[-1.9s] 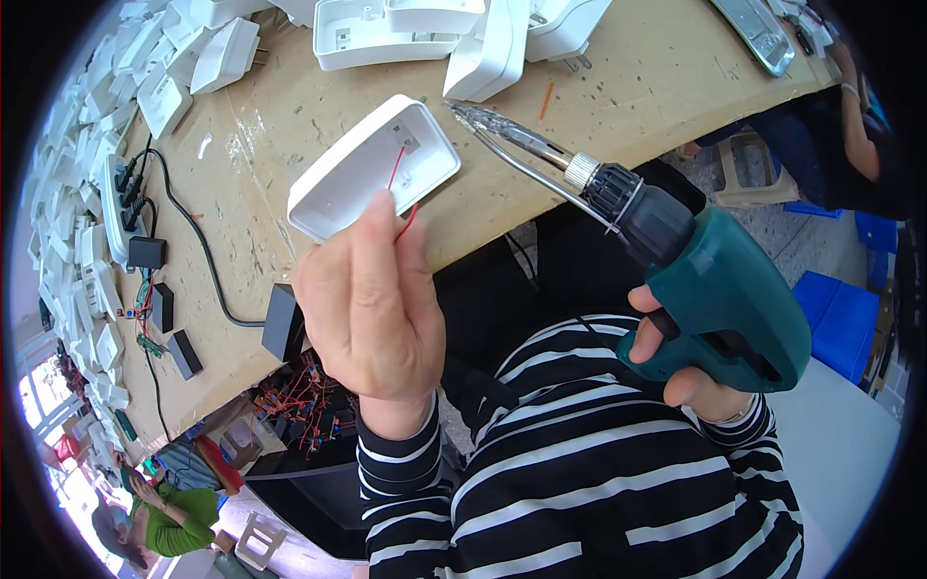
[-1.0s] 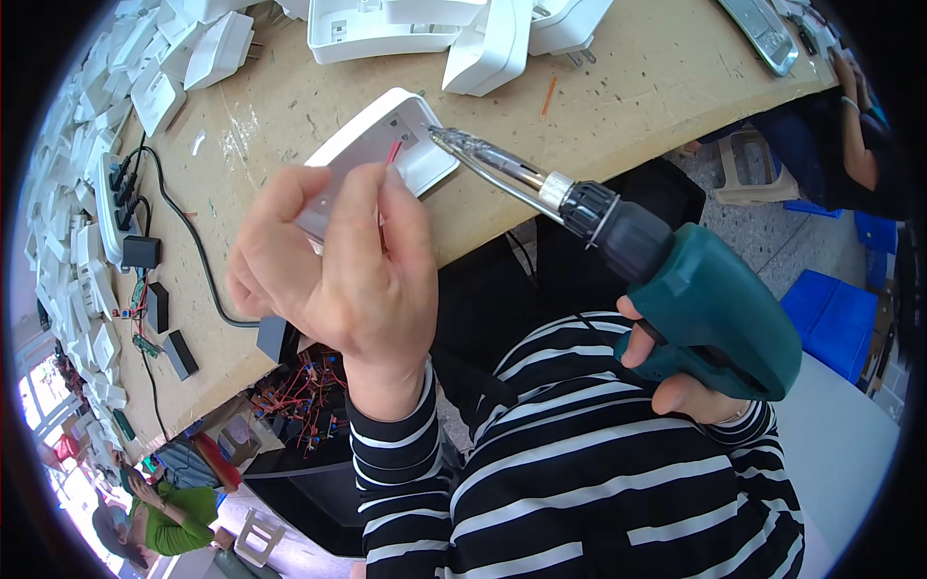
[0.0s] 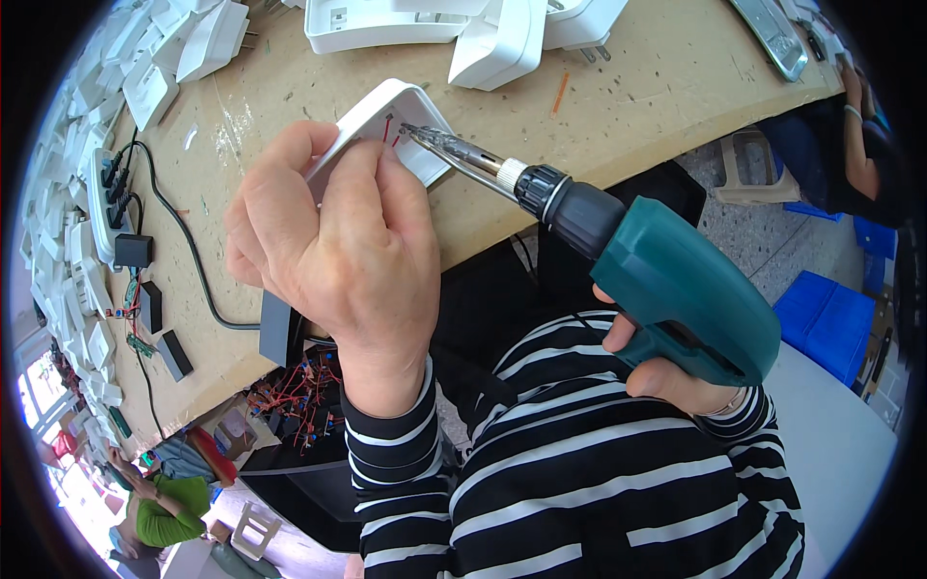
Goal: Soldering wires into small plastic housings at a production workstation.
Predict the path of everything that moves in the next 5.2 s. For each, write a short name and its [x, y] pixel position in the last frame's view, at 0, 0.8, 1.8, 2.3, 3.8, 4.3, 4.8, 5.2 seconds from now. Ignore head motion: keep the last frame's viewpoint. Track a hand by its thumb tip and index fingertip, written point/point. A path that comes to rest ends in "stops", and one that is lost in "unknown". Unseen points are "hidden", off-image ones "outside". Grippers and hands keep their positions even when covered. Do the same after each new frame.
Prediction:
green soldering gun: [655, 271] [651, 244] [646, 243] [654, 246] [724, 272] hidden hidden hidden
white plastic housing: [381, 135] [381, 134] [379, 131] [381, 132] [384, 136] [372, 160] [137, 318] [313, 495]
circuit board with red wires and black box: [280, 327] [279, 327] [279, 326] [279, 328] [280, 328] [267, 343] [264, 359] hidden
left hand: [377, 163]/[377, 154] [378, 155]/[373, 146] [379, 163]/[381, 145] [379, 163]/[381, 146] [376, 162]/[377, 151] [382, 198]/[297, 127] [167, 371]/[138, 309] [316, 517]/[284, 495]
right hand: [607, 389]/[627, 265] [601, 372]/[631, 237] [607, 368]/[633, 229] [610, 371]/[637, 239] [670, 425]/[688, 259] [880, 334]/[854, 162] unknown

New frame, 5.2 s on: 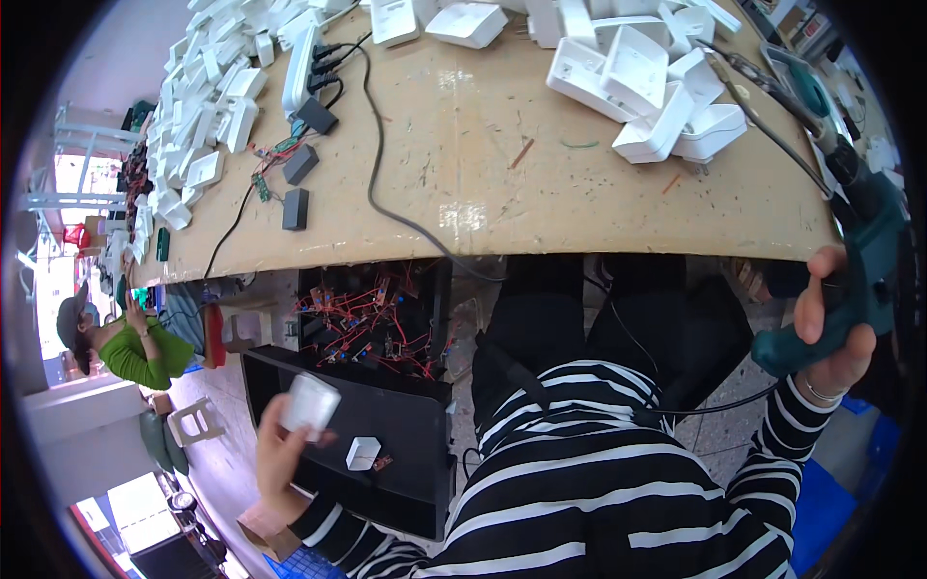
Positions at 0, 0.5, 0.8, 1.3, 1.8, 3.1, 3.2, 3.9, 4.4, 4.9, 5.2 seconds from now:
green soldering gun: [873, 239] [870, 280] [861, 268] [827, 247] [793, 179] [748, 205] [742, 204] [640, 176] [685, 206] [750, 220] [732, 205]
white plastic housing: [655, 127] [655, 127] [667, 133] [534, 182] [558, 181] [548, 170] stops
circuit board with red wires and black box: [298, 164] [298, 164] [298, 164] [298, 164] [298, 164] [446, 190] [449, 191] [502, 193] [500, 205] [493, 196] [524, 234]
left hand: [299, 426]/[282, 393] [638, 168]/[645, 137] [641, 153]/[642, 124] [513, 229]/[536, 200] [524, 230]/[541, 197] [407, 194]/[371, 176] [424, 205]/[383, 184] [489, 209]/[503, 173] [586, 231]/[637, 188] [594, 226]/[599, 217] [594, 230]/[595, 222]
right hand: [863, 338]/[832, 239] [861, 358]/[836, 261] [852, 339]/[829, 251] [826, 308]/[790, 226] [812, 224]/[765, 161] [781, 266]/[703, 186] [770, 269]/[680, 188] [674, 267]/[569, 178] [714, 255]/[629, 198] [772, 251]/[704, 186] [665, 254]/[694, 181]

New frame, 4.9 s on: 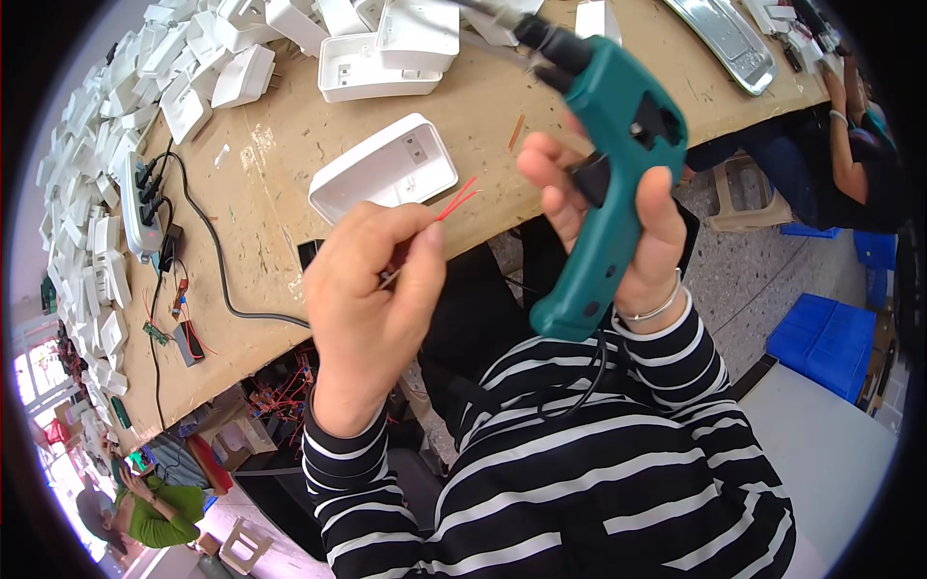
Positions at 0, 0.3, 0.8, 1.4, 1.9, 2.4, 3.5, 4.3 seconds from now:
green soldering gun: [623, 130] [587, 125] [572, 121] [580, 121] [538, 142] [527, 138] [539, 129] [695, 301]
circuit board with red wires and black box: [313, 256] [358, 281] [316, 260] [287, 255] [290, 260] [301, 257] [288, 257] [276, 238]
left hand: [429, 232]/[427, 221] [424, 242]/[421, 234] [443, 251]/[446, 241] [386, 230]/[384, 214] [416, 242]/[411, 220] [426, 249]/[432, 229] [401, 235]/[395, 211] [395, 217]/[396, 201]
right hand: [665, 159]/[552, 114] [519, 229]/[526, 119] [489, 223]/[501, 127] [532, 207]/[521, 114] [483, 232]/[483, 140] [469, 233]/[468, 154] [481, 211]/[481, 128] [648, 374]/[654, 285]

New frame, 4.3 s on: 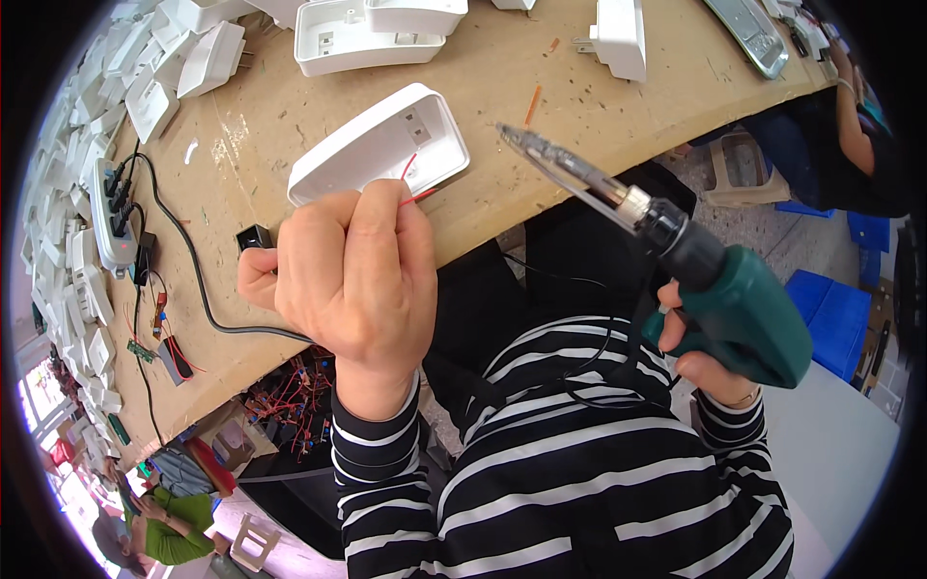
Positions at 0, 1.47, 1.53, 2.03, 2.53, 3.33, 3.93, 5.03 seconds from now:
green soldering gun: [724, 297] [633, 285] [632, 285] [628, 279] [622, 274] [633, 277] [626, 273] [656, 303]
white plastic housing: [380, 148] [401, 139] stops
circuit board with red wires and black box: [255, 240] [408, 156] stops
left hand: [393, 207]/[395, 189] [377, 171]/[380, 154] stops
right hand: [674, 372]/[682, 278] [591, 365]/[607, 263] [588, 365]/[605, 265] [584, 367]/[608, 258] [582, 371]/[612, 252] [582, 374]/[609, 270] [579, 369]/[605, 267] [595, 388]/[619, 282]

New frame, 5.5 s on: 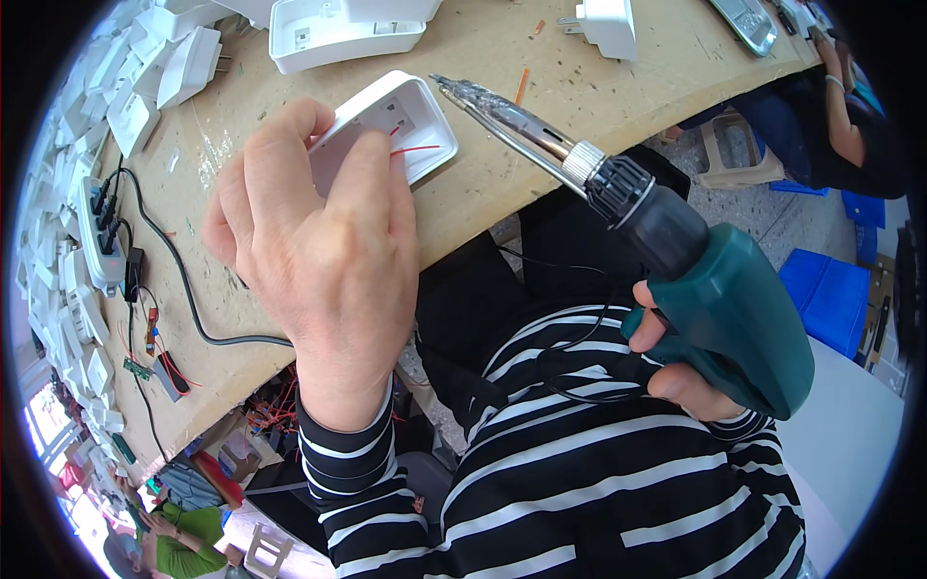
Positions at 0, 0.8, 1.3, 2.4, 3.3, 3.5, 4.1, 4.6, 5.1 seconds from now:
green soldering gun: [710, 289] [715, 262] [713, 252] [702, 287] [635, 280] [635, 276] [624, 259] [617, 257] [613, 254]
circuit board with red wires and black box: [398, 148] [237, 251] [248, 246] [401, 256] [255, 275] stops
left hand: [383, 165]/[370, 145] [418, 199]/[409, 178] [438, 219]/[436, 193] [360, 179]/[358, 164] [366, 150]/[367, 142] [368, 149]/[369, 140] [372, 145]/[366, 135] stops
right hand: [642, 385]/[661, 289] [652, 375]/[662, 264] [648, 368]/[662, 250] [645, 394]/[651, 284] [597, 357]/[613, 292] [598, 360]/[616, 288] [587, 352]/[610, 250] [586, 351]/[616, 222] [581, 354]/[608, 229]

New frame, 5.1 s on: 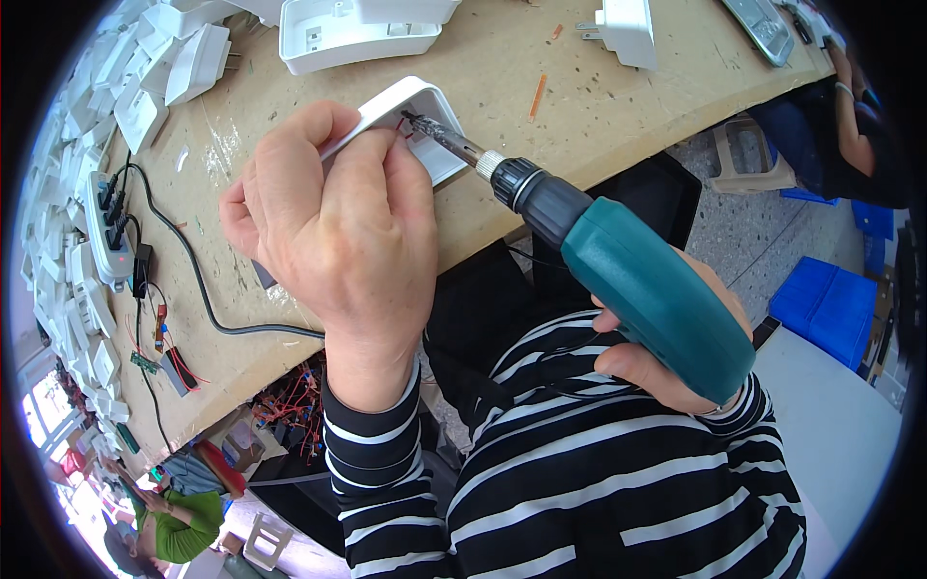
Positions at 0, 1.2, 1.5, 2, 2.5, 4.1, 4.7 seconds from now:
green soldering gun: [626, 266] [632, 264] [647, 284] [694, 306] [776, 227] [782, 208] [775, 197]
circuit board with red wires and black box: [264, 275] [264, 276] [264, 274] [265, 277] [407, 236] hidden hidden
white plastic housing: [353, 36] [353, 36] [353, 36] [353, 36] [353, 36] [266, 105] [349, 416]
white plastic housing: [407, 9] [407, 9] [407, 9] [407, 9] [407, 9] [375, 89] [311, 144]
left hand: [385, 144]/[382, 136] [383, 144]/[380, 136] [385, 144]/[381, 136] [384, 146]/[381, 138] [367, 173]/[322, 123] [242, 85]/[250, 55] [313, 336]/[339, 292]
right hand: [589, 364]/[622, 241] [589, 368]/[622, 261] [599, 376]/[629, 266] [633, 384]/[654, 295] [741, 331]/[731, 201] [765, 274]/[748, 180] [758, 266]/[741, 173]

